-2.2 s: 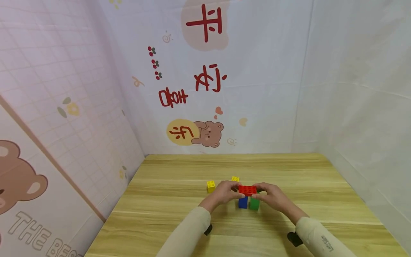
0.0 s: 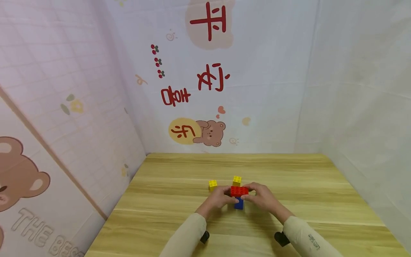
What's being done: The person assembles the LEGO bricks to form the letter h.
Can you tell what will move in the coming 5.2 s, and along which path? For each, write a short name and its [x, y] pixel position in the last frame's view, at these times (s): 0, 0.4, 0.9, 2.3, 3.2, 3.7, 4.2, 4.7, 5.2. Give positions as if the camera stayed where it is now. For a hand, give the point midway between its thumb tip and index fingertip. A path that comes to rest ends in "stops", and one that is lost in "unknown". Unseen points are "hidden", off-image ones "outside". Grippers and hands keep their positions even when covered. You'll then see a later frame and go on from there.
green LEGO brick: [256, 206] [256, 206] [260, 199] [253, 203] stops
right hand: [242, 194] [246, 193] [257, 199] [250, 191] [251, 194] [253, 199] [251, 194] stops

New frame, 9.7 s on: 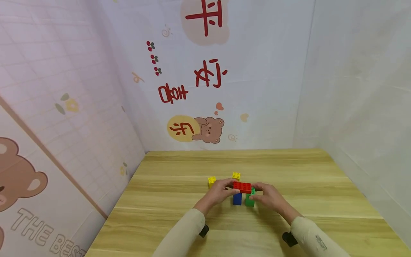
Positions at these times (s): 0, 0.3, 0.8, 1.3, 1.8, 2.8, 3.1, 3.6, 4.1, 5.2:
long red LEGO brick: [242, 188] [242, 188] [241, 188] [242, 186] [241, 186] [241, 187] [241, 187] [242, 186] [237, 186] [227, 187]
green LEGO brick: [250, 198] [250, 198] [249, 199] [249, 199] [249, 199] [249, 199] [249, 197] [249, 197] [246, 197] [236, 198]
blue LEGO brick: [238, 199] [238, 199] [238, 199] [238, 199] [238, 199] [238, 199] [238, 199] [237, 197] [233, 198] [223, 199]
left hand: [240, 189] [240, 189] [240, 191] [239, 188] [237, 187] [239, 190] [239, 191] [239, 190] [235, 190] [207, 179]
right hand: [250, 194] [249, 194] [246, 191] [247, 189] [246, 189] [246, 190] [249, 191] [247, 189] [242, 190] [236, 192]

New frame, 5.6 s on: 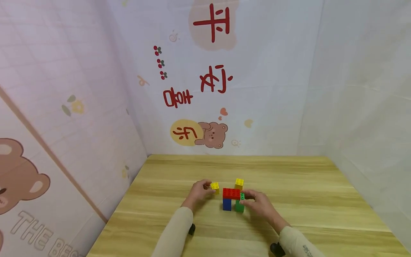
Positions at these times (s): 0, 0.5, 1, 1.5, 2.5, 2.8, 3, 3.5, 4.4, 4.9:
yellow LEGO brick: [215, 188] [215, 179] [224, 183] [225, 188] stops
yellow LEGO brick: [239, 184] [239, 184] [239, 184] [239, 184] [239, 184] [238, 184] [238, 185] [238, 175] [226, 180] [225, 182]
left hand: [214, 189] [214, 181] [223, 185] [225, 189] [224, 194] stops
right hand: [241, 199] [241, 199] [241, 199] [240, 198] [245, 184] [241, 184] [241, 186] [240, 175] [227, 181] [226, 183]

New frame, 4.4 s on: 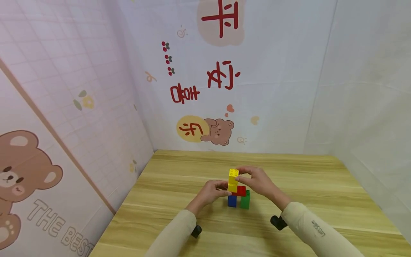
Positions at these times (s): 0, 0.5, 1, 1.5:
right hand: [235, 176] [234, 179] [240, 181] [247, 194]

